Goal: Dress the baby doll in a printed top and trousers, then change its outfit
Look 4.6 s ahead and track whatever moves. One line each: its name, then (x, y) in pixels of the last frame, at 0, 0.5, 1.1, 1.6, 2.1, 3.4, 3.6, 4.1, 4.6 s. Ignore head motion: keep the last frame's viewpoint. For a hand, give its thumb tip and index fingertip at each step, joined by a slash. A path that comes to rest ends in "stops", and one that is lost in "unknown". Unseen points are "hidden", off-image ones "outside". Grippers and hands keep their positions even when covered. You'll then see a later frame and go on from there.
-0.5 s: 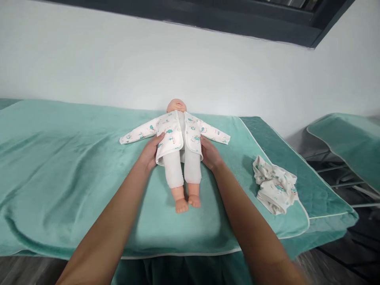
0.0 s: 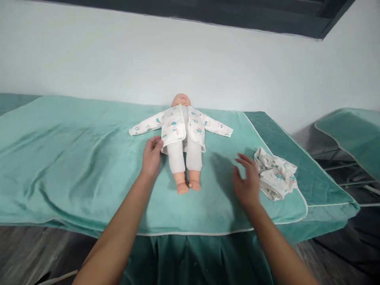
printed baby trousers: (275, 174) (242, 175) (151, 177) (86, 165) hidden (154, 221) (154, 206) (179, 217) (162, 197)
left hand: (162, 140)/(160, 137) (175, 206)/(176, 195) (154, 191)/(152, 164) unknown

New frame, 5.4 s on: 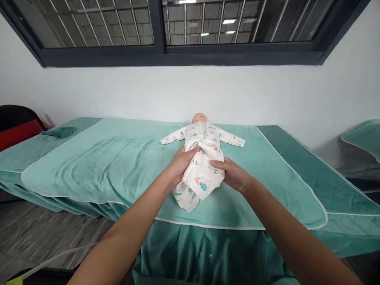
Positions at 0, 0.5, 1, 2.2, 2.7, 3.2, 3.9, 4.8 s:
printed baby trousers: (199, 174) (205, 182) (207, 185) (205, 163) (194, 171) (196, 168) (200, 165) (201, 163)
left hand: (204, 146)/(203, 144) (211, 164)/(211, 161) (214, 170)/(214, 170) (199, 148)/(203, 146) (200, 155)/(199, 159) (206, 147)/(199, 149) (204, 142)/(204, 146) (203, 141)/(201, 143)
right hand: (209, 161)/(204, 160) (215, 172)/(213, 171) (217, 175)/(212, 172) (218, 152)/(218, 151) (201, 163)/(200, 158) (205, 149)/(211, 149) (202, 149)/(200, 148) (201, 161)/(198, 158)

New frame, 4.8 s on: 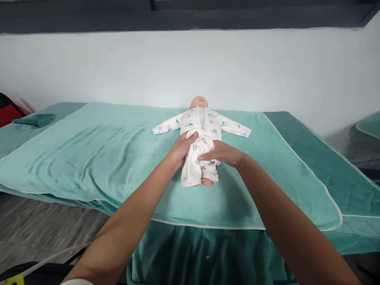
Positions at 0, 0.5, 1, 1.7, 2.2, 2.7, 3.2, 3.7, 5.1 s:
printed baby trousers: (199, 159) (209, 158) (209, 165) (206, 188) (204, 187) (205, 182) (196, 173) (196, 169) (192, 165)
left hand: (202, 132)/(200, 134) (210, 146)/(208, 144) (205, 149)/(204, 154) (190, 184)/(191, 181) (187, 180)/(185, 188) (182, 165)/(184, 169) (182, 142)/(181, 154) (178, 147)/(174, 152) (175, 146)/(177, 147)
right hand: (199, 157)/(196, 152) (205, 138)/(202, 134) (199, 150)/(196, 151) (201, 170)/(201, 167) (201, 168)/(201, 169) (201, 165)/(204, 168) (196, 164)/(199, 165) (199, 153)/(200, 155) (198, 154)/(200, 154)

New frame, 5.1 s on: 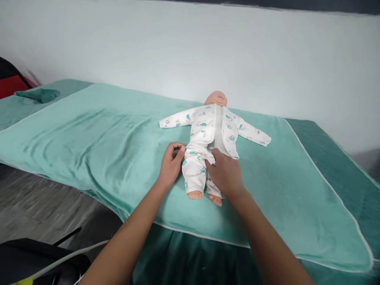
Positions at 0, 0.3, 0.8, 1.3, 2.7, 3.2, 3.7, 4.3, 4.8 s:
printed baby trousers: (199, 169) (199, 169) (204, 171) (207, 170) stops
left hand: (184, 146)/(185, 148) (192, 139)/(192, 136) (199, 144)/(203, 135) (211, 134)/(209, 135) (170, 140)/(179, 133) (187, 154)/(191, 153) (185, 151)/(188, 153) (183, 150)/(184, 154) (190, 149)/(189, 151)
right hand: (208, 158)/(210, 159) (210, 156)/(210, 157) (207, 154)/(207, 152) (222, 138)/(227, 135) (266, 147)/(264, 143) (237, 151)/(236, 155) (238, 150)/(235, 150) (239, 148)/(235, 148) (229, 153)/(232, 157)

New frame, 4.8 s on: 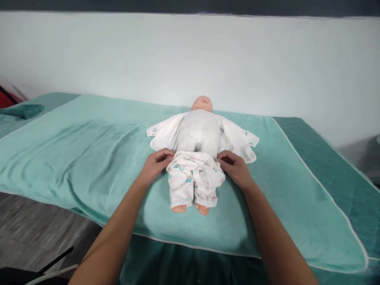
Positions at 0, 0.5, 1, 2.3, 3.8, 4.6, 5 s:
left hand: (174, 157)/(174, 158) (172, 155)/(173, 160) (176, 170)/(173, 171) (177, 154)/(178, 152) (188, 160)/(189, 156) (178, 155)/(173, 151) (179, 154)/(175, 152)
right hand: (215, 158)/(218, 162) (217, 170)/(220, 169) (216, 162)/(220, 162) (213, 163)/(218, 153) (207, 161)/(203, 154) (210, 154)/(208, 151) (215, 150)/(215, 151)

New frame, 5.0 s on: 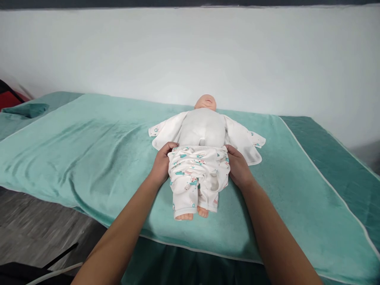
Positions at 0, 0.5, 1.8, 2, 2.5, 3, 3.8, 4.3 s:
printed baby trousers: (198, 176) (203, 176) (197, 173) (197, 170) (196, 168) (195, 169) (196, 167) (202, 169)
left hand: (181, 155)/(177, 152) (175, 155)/(177, 156) (192, 141)/(185, 140) (183, 129)/(180, 133) (183, 126)/(181, 130) (189, 131)/(190, 132) (184, 125)/(191, 127) (185, 124)/(193, 126)
right hand: (219, 151)/(219, 152) (225, 147)/(226, 147) (222, 143)/(221, 144) (222, 138)/(221, 142) (223, 129)/(222, 135) (216, 145)/(217, 144) (218, 141)/(213, 141) (215, 136)/(213, 136)

